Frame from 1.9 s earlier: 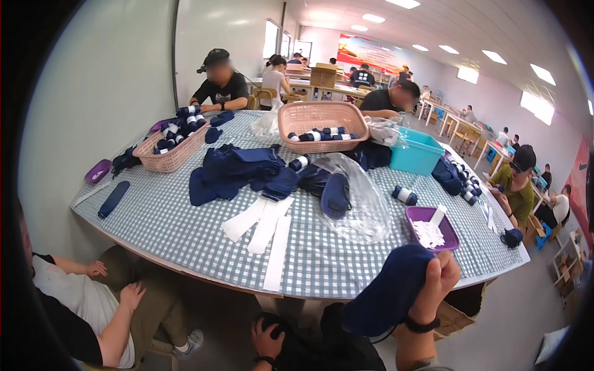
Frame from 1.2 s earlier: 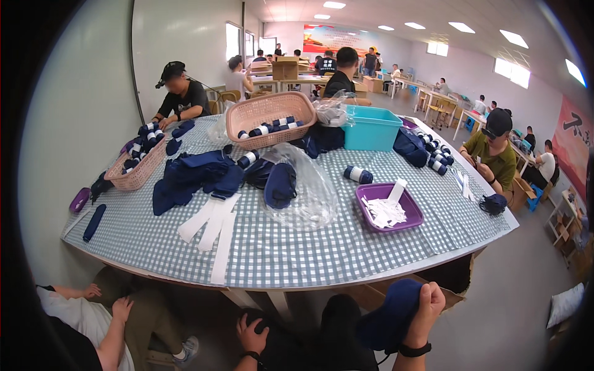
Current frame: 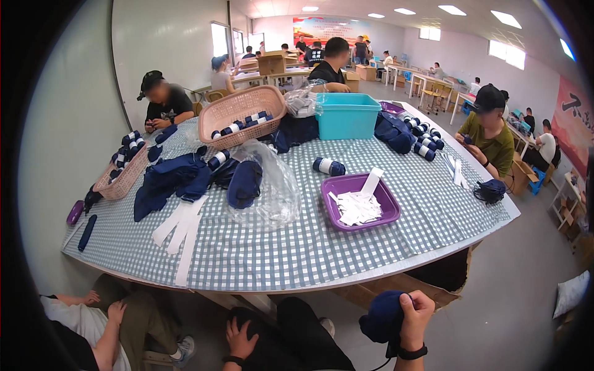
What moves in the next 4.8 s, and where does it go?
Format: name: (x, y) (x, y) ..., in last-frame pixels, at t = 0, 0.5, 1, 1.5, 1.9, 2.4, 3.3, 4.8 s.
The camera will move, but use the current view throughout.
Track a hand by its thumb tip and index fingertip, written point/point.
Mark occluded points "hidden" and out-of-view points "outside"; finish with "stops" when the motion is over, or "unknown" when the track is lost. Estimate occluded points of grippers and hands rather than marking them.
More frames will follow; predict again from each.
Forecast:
navy blue sock: (382, 315) (363, 321) (326, 333) (327, 339) (330, 337) (323, 338) (295, 349) (293, 343)
right hand: (401, 296)/(401, 303) (374, 302)/(375, 311) (325, 324)/(334, 329) (329, 329)/(334, 334) (338, 329)/(335, 328) (330, 330)/(326, 322) (301, 334)/(294, 325) (302, 341)/(300, 324)

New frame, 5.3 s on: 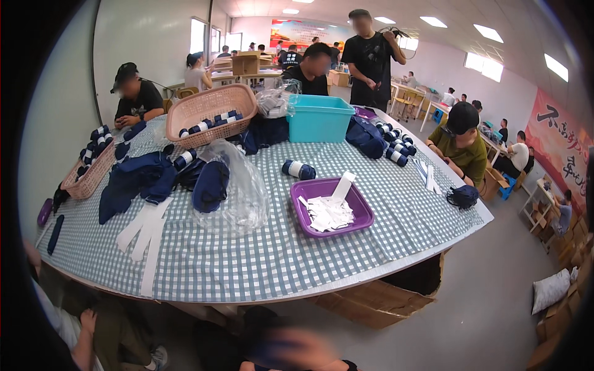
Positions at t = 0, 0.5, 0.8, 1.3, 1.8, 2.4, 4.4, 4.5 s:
navy blue sock: (272, 352) (270, 354) (270, 354) (272, 351) (272, 352) (260, 361) stops
left hand: (280, 370)/(274, 370) (278, 369)/(274, 368) (278, 368)/(274, 368) (277, 365)/(274, 366) (271, 363)/(268, 362) (264, 361)/(261, 360) (256, 357)/(256, 356) (256, 357)/(257, 356)
right hand: (280, 352)/(276, 337) (282, 353)/(278, 339) (284, 354)/(281, 340) (290, 351)/(287, 335) (291, 348)/(289, 331) (296, 341)/(291, 329) outside outside

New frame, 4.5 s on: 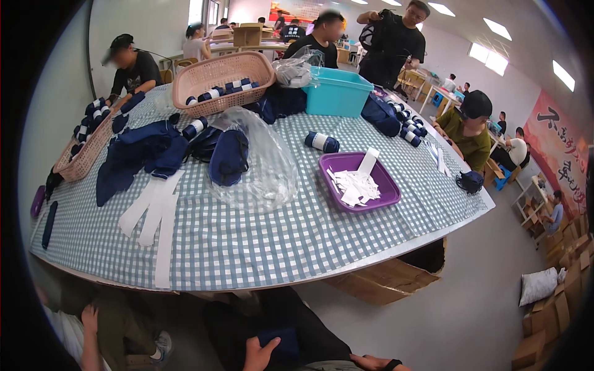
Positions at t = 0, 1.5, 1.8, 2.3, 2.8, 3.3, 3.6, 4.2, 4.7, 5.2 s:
navy blue sock: (279, 342) (269, 343) (266, 344) (265, 345) (266, 344) (260, 342) (261, 344) (263, 344) stops
left hand: (277, 339)/(276, 338) (264, 337)/(263, 339) (262, 338)/(258, 344) (261, 337)/(258, 343) (260, 337)/(260, 341) (256, 336)/(254, 341) (256, 338)/(251, 345) (255, 336)/(253, 343) (260, 335)/(261, 333) (258, 335)/(260, 333)

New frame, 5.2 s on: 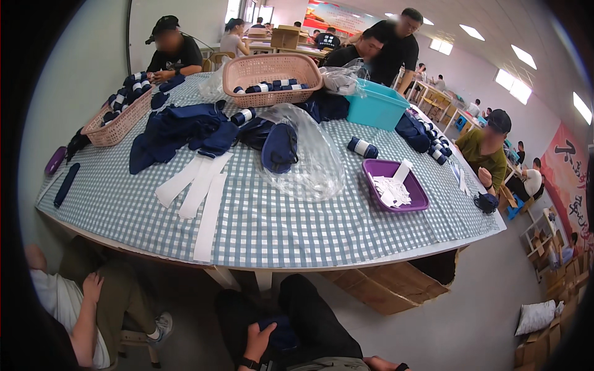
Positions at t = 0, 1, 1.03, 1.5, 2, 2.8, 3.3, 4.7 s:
navy blue sock: (280, 333) (290, 344) (290, 344) (290, 352) (289, 344) (286, 337) (288, 336) (280, 351)
left hand: (275, 324)/(276, 323) (288, 357)/(287, 352) (290, 359)/(289, 354) (288, 360)/(292, 346) (280, 348)/(283, 348) (279, 342)/(278, 333) (282, 345)/(279, 338) (269, 350)/(270, 345)
right hand: (362, 360)/(357, 367) (298, 347)/(295, 339) (294, 349)/(290, 339) (298, 350)/(296, 344) (290, 346)/(286, 337) (287, 340)/(295, 335) (286, 342)/(294, 337) (286, 355)/(283, 346)

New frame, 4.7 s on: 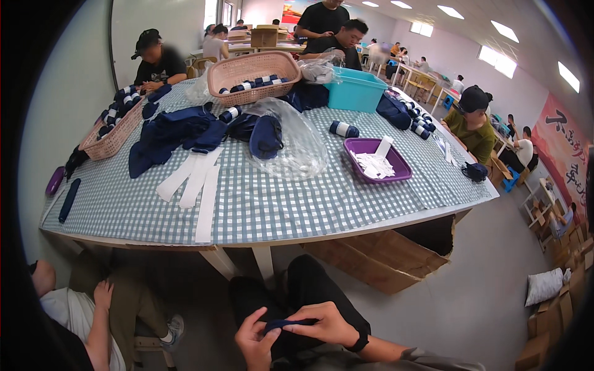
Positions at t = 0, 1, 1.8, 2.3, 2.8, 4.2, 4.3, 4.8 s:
navy blue sock: (283, 326) (285, 331) (284, 297) (294, 301) (294, 302) (285, 286) (278, 298) (317, 286)
left hand: (273, 326)/(273, 321) (276, 329)/(277, 332) (277, 317)/(270, 291) (298, 309)/(295, 305) (290, 305)/(294, 308) (301, 314)/(292, 290) (294, 321)/(286, 298) (324, 318)/(318, 294)
right hand: (289, 329)/(286, 320) (289, 324)/(277, 320) (297, 303)/(296, 291) (301, 303)/(302, 287) (304, 300)/(301, 291) (294, 298)/(300, 289) (286, 301)/(292, 291) (319, 277)/(326, 270)

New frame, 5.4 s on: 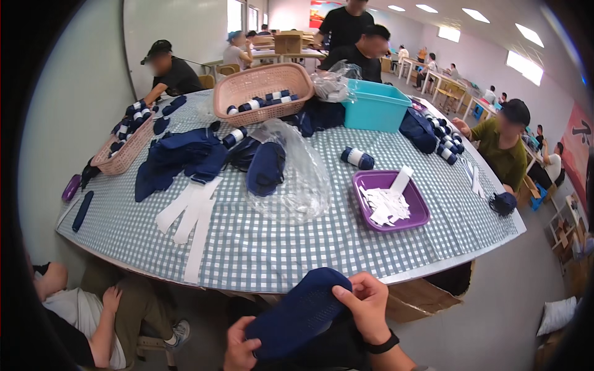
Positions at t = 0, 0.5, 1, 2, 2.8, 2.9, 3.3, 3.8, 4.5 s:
navy blue sock: (299, 313) (278, 269) (294, 255) stops
navy blue sock: (265, 168) (265, 168) (265, 168) (263, 167) (268, 171) (269, 169) (243, 190) (248, 295) (296, 329)
clear plastic bag: (294, 175) (294, 175) (294, 175) (294, 175) (285, 168) (288, 169) (292, 179) stops
left hand: (255, 341)/(256, 317) (230, 281)/(219, 269) (249, 263)/(242, 254) (255, 266)/(259, 265) (257, 269)/(258, 265) (258, 269)/(259, 265) (232, 271)/(240, 264) (247, 302)/(250, 296) (290, 320)/(291, 302)
right hand: (332, 289)/(339, 287) (326, 265)/(334, 264) (345, 238)/(358, 229) (261, 196)/(270, 171) (277, 174)/(282, 170) (279, 190)/(282, 187) (278, 244)/(264, 230) (294, 307)/(288, 284) (311, 321)/(311, 304)

